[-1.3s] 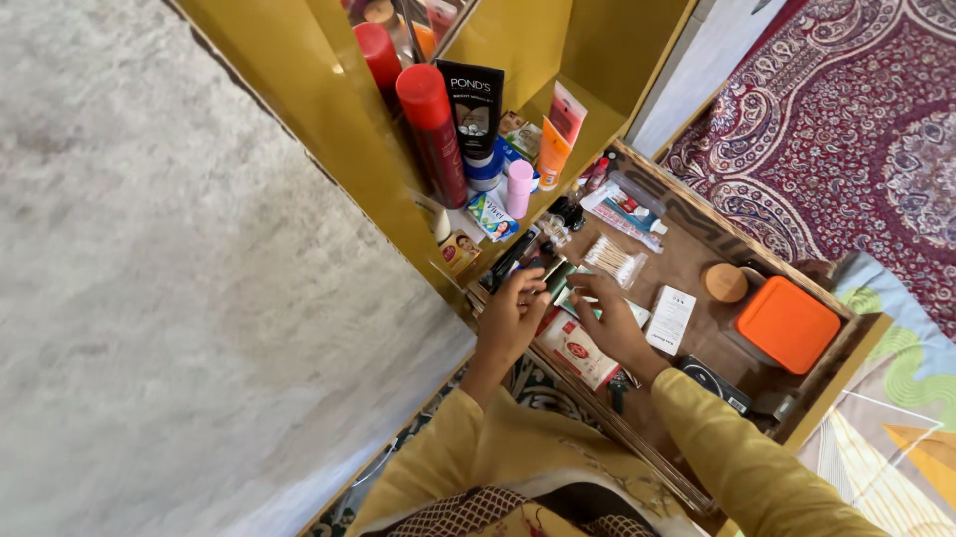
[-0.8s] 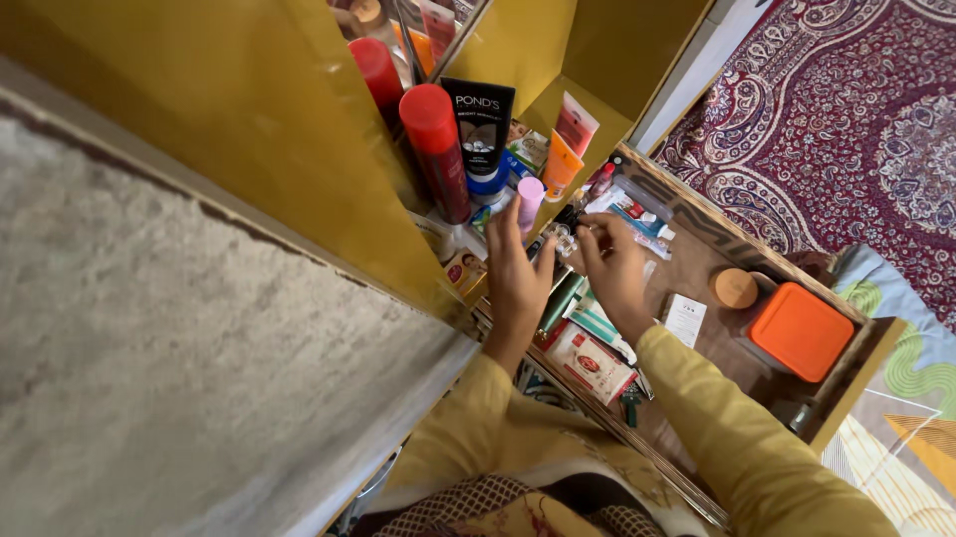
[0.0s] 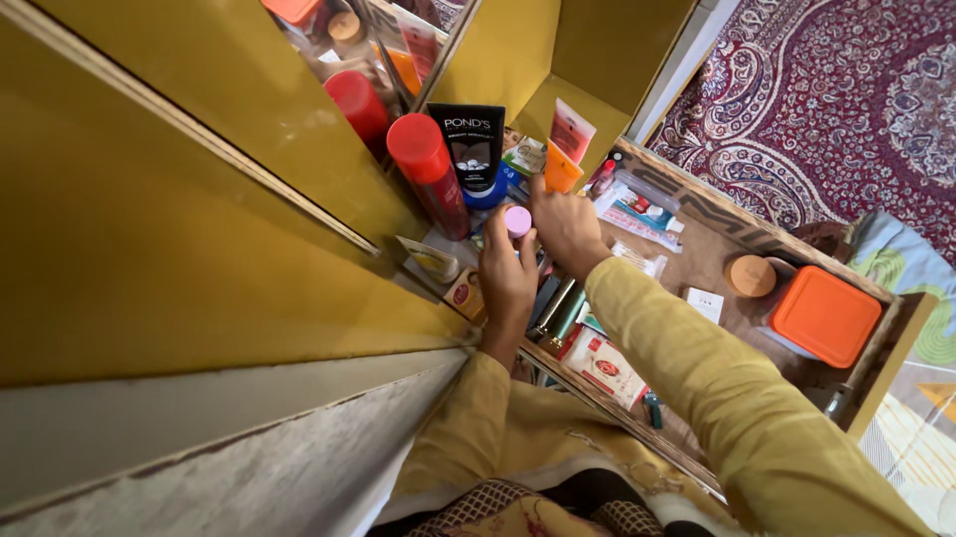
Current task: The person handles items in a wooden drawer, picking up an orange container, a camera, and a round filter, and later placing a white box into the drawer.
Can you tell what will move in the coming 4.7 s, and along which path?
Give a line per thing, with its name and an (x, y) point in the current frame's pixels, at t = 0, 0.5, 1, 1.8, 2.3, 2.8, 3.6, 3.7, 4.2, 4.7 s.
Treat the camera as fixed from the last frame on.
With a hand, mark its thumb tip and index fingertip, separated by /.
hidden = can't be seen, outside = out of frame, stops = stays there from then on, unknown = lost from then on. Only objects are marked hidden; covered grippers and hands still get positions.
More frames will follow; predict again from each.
slim blue box: (515, 185) (522, 190) (553, 217) (755, 445) (731, 470) (753, 482) (761, 480) (750, 476) (753, 471) (734, 451)
small white box: (704, 307) (704, 307) (704, 307) (704, 307) (704, 307) (712, 330) (692, 370) (699, 397) (713, 442) (704, 465)
left hand: (532, 228)/(509, 203) (531, 232)/(506, 206) (533, 230)/(507, 204) (697, 431)/(708, 416) (687, 455)/(694, 444) (735, 358)/(723, 320) (698, 352)/(690, 357) (710, 394)/(705, 381) (713, 459)/(728, 443) (695, 464)/(698, 429)
right hand: (542, 207)/(547, 194) (525, 207)/(546, 190) (562, 238)/(581, 223) (776, 475)/(778, 456) (774, 500)/(769, 493) (778, 491)/(778, 496) (774, 492)/(771, 478) (766, 496)/(765, 481) (755, 483)/(759, 469) (756, 477)/(758, 460)

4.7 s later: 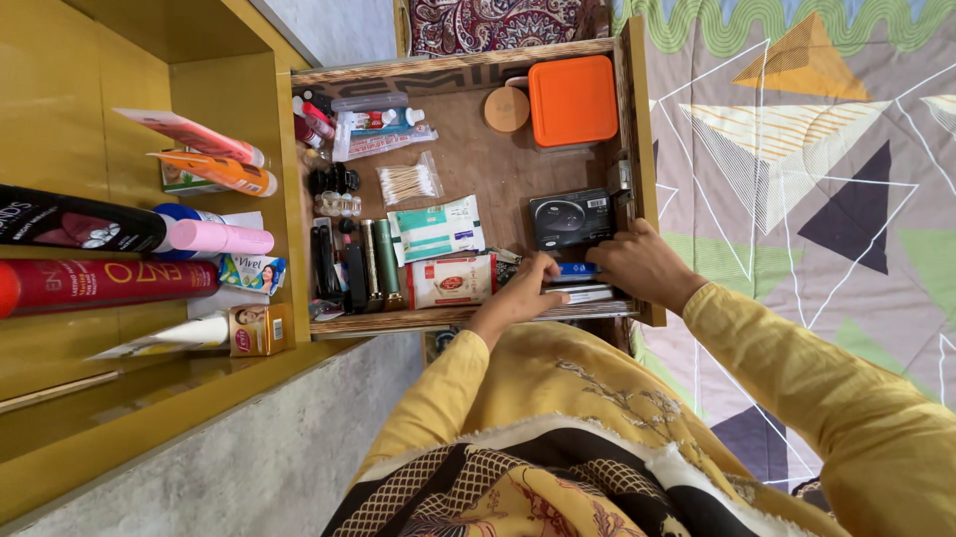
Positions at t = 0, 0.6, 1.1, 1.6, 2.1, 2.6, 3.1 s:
black camera-like box: (571, 218) (571, 218) (571, 218) (563, 219) (542, 219) (447, 331) (447, 331)
left hand: (566, 299)/(554, 270) (567, 297)/(564, 272) (569, 275)/(551, 260) (570, 294)/(564, 269) (542, 265)/(530, 238) (351, 243)/(329, 218) (212, 243)/(148, 215)
right hand: (599, 279)/(595, 263) (608, 275)/(601, 273) (593, 274)/(589, 259) (580, 248)/(563, 187) (556, 236)/(535, 183) (410, 242)/(382, 209) (177, 66)/(183, 42)

